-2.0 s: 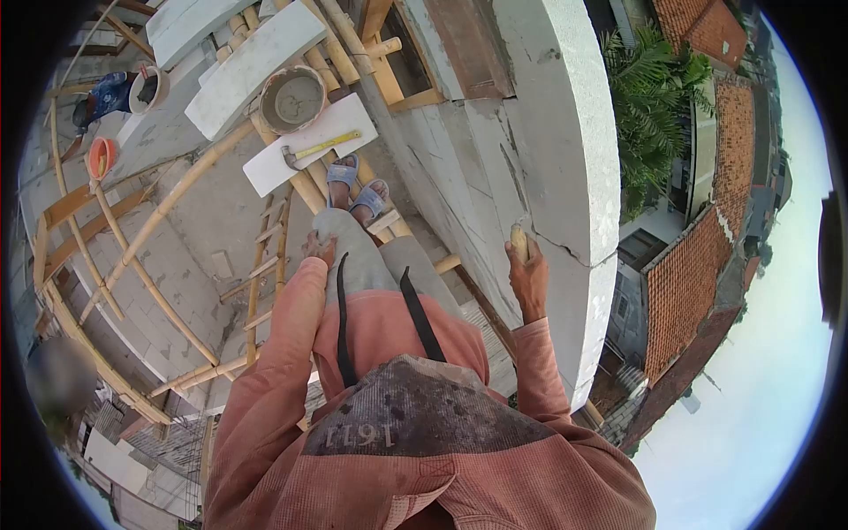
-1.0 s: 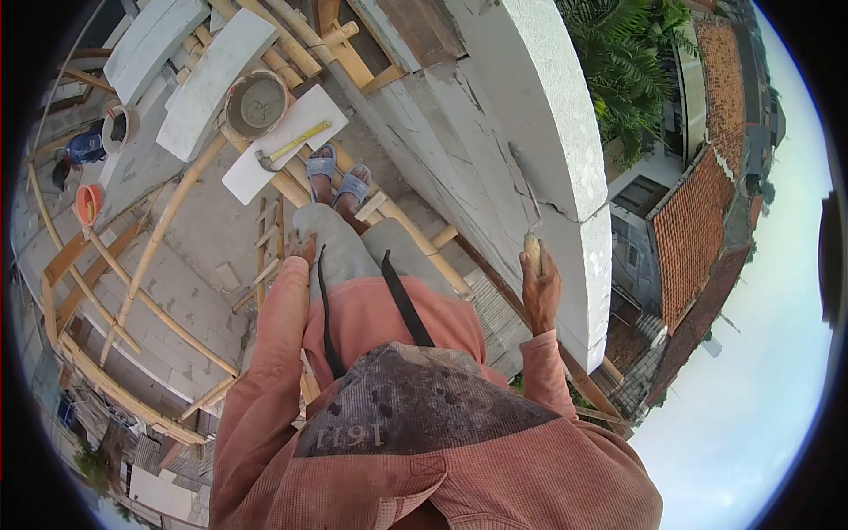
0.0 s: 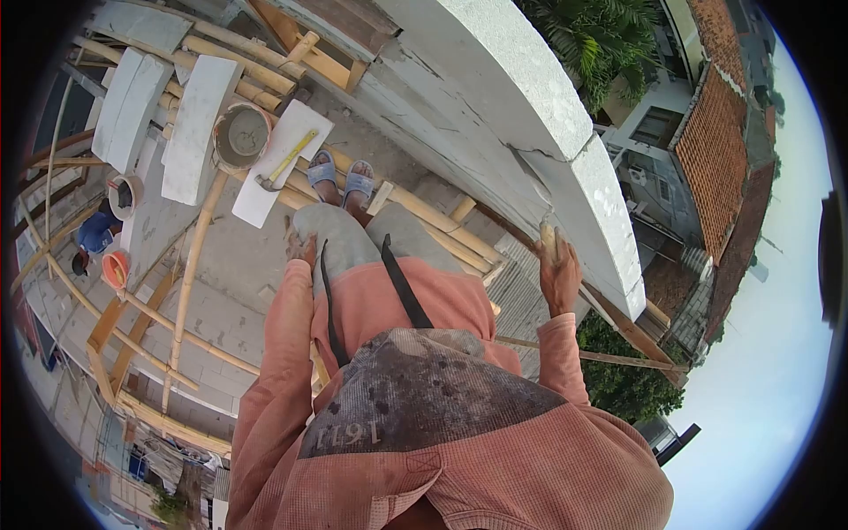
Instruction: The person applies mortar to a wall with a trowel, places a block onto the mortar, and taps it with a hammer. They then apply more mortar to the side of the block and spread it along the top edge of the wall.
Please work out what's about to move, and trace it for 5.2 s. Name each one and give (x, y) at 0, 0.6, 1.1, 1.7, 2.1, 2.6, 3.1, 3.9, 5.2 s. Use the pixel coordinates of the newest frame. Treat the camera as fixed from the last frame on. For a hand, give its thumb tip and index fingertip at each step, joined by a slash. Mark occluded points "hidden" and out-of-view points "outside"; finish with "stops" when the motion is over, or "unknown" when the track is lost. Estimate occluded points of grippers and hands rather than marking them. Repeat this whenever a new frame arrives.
steel trowel with wooden handle: (543, 197) (505, 189) (276, 139) (241, 146) (243, 154) (325, 154) (636, 209) (641, 201) (613, 168)
left hand: (313, 232)/(293, 231) (318, 223)/(304, 223) (357, 252)/(317, 248) (349, 244)/(312, 247) (345, 242)/(306, 245) (312, 223)/(287, 217) (276, 231)/(257, 226) (269, 221)/(252, 218) outside
right hand: (540, 243)/(557, 229) (507, 251)/(512, 236) (296, 148)/(311, 134) (253, 147)/(257, 141) (263, 155)/(272, 148) (393, 197)/(391, 169) (636, 266)/(645, 255) (642, 252)/(647, 243) (634, 213)/(615, 220)

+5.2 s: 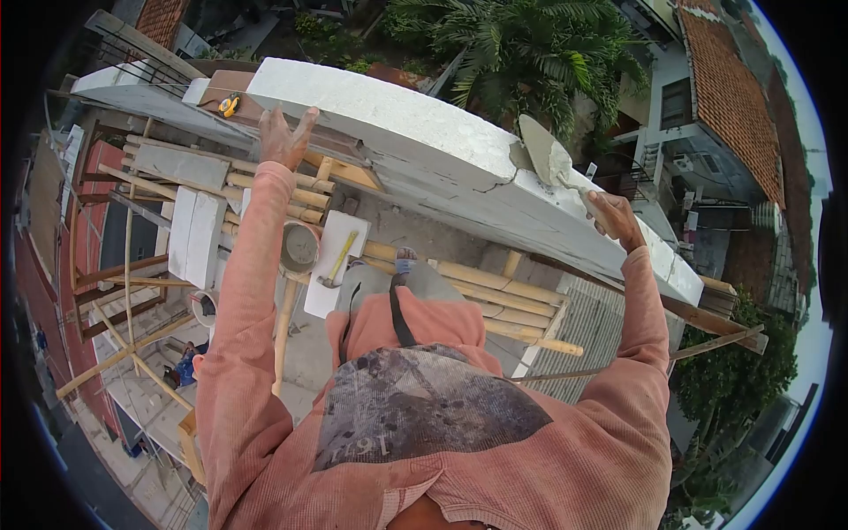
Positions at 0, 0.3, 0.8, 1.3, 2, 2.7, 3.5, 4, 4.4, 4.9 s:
steel trowel with wooden handle: (556, 164) (571, 163) (591, 135) (593, 144) (509, 132) (418, 86) (445, 118) (486, 131) (495, 135) (409, 62)
left hand: (315, 112)/(276, 102) (358, 104)/(305, 77) (365, 119)/(310, 82) (363, 120)/(308, 83) unknown
right hand: (592, 192)/(588, 208) (605, 188)/(601, 204) (603, 168)/(591, 177) (604, 172)/(594, 178) (523, 136)/(538, 135) (426, 83)/(437, 88) (476, 123)/(479, 126) (521, 141)/(525, 138) (534, 143)/(538, 141) (447, 70)/(445, 83)

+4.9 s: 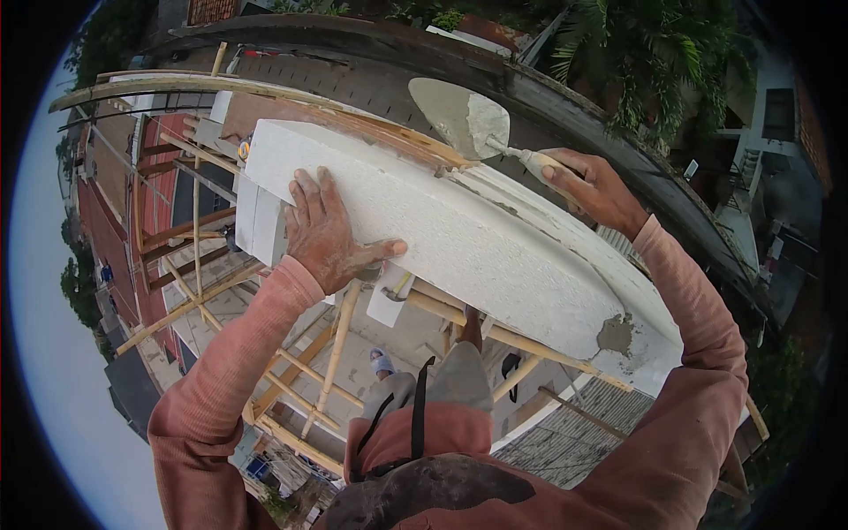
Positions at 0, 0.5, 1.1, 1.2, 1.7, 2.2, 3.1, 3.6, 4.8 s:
steel trowel with wooden handle: (482, 130) (343, 118) (350, 117) (349, 123) (349, 124) (392, 123) (535, 330) (566, 343) (610, 253)
right hand: (545, 170)/(541, 169) (390, 157)/(391, 130) (394, 153)/(392, 136) (392, 152)/(387, 131) (391, 151)/(385, 130) (467, 172)/(448, 147) (507, 403)/(538, 379) (601, 394)/(568, 374) (652, 310)/(653, 293)

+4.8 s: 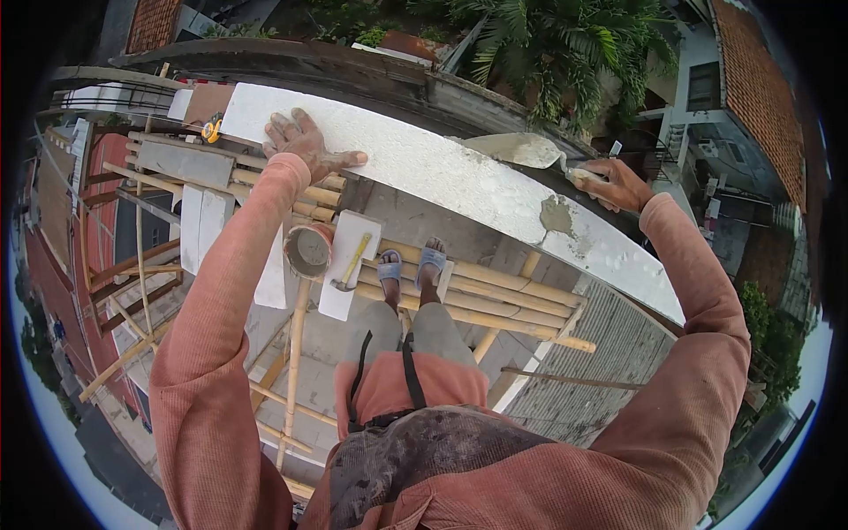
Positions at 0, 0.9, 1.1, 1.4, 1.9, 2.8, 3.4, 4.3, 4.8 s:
steel trowel with wooden handle: (533, 154) (358, 71) (322, 80) (311, 78) (324, 89) (377, 107) (364, 100) (391, 260) (383, 297)
right hand: (580, 185)/(579, 183) (410, 82)/(408, 74) (368, 79)/(365, 73) (352, 77)/(349, 67) (366, 91)/(352, 76) (421, 105)/(410, 85) (394, 100)/(392, 81) (419, 323)/(410, 309) (398, 337)/(409, 329)

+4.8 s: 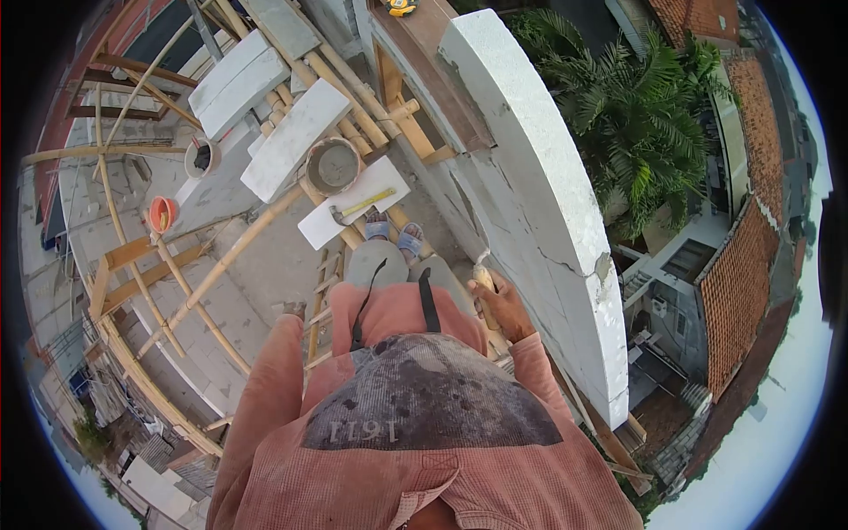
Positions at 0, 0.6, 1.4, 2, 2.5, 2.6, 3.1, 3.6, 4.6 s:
steel trowel with wooden handle: (476, 245) (507, 188) (401, 225) (422, 245) (430, 257) (435, 258) (441, 237) (582, 48) (563, 55)
claw hammer with yellow handle: (362, 205) (362, 205) (362, 205) (362, 205) (358, 205) (358, 205) (359, 234) (284, 294) (276, 308)
left hand: (305, 301)/(297, 300) (344, 294)/(333, 298) (363, 271)/(352, 274) (319, 184)/(315, 197) (340, 208)/(330, 222) (340, 209)/(329, 220) (332, 243)/(328, 248) (296, 327)/(299, 328) (298, 332)/(301, 332)
right hand: (472, 283)/(473, 283) (497, 221)/(504, 230) (399, 255)/(414, 258) (409, 274)/(420, 283) (414, 285)/(425, 292) (417, 284)/(429, 292) (420, 274)/(433, 273) (532, 84)/(546, 96) (533, 91)/(551, 95)

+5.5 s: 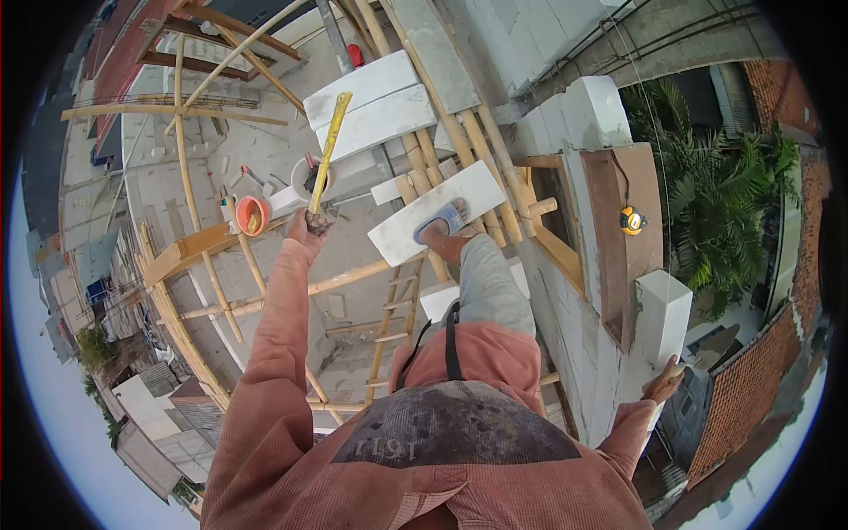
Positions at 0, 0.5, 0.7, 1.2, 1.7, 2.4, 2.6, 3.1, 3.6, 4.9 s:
steel trowel with wooden handle: (692, 360) (693, 374) (700, 370) (594, 365) (465, 177) (417, 232) (420, 232) (436, 234) (433, 219) (467, 260)
claw hammer with yellow handle: (325, 163) (333, 106) (354, 88) (430, 70) (451, 95) (450, 97) (454, 88) stops
yellow and black tape measure: (632, 221) (632, 221) (632, 221) (632, 221) (632, 221) (632, 221) (613, 210) (553, 178) (496, 153) (468, 94)
left hand: (305, 207)/(310, 214) (295, 146)/(299, 154) (309, 118)/(313, 124) (408, 42)/(400, 42) (454, 72)/(452, 72) (450, 84)/(450, 69) (459, 104)/(464, 94) (628, 245)/(645, 240) (489, 166)/(501, 158) (405, 147)/(415, 140)
right hand: (675, 357)/(678, 364) (679, 361)/(673, 368) (677, 362)/(671, 367) (613, 367)/(606, 370) (435, 165)/(422, 178) (393, 202)/(381, 211) (400, 205)/(386, 210) (406, 214)/(394, 216) (412, 208)/(406, 221) (457, 265)/(458, 272)

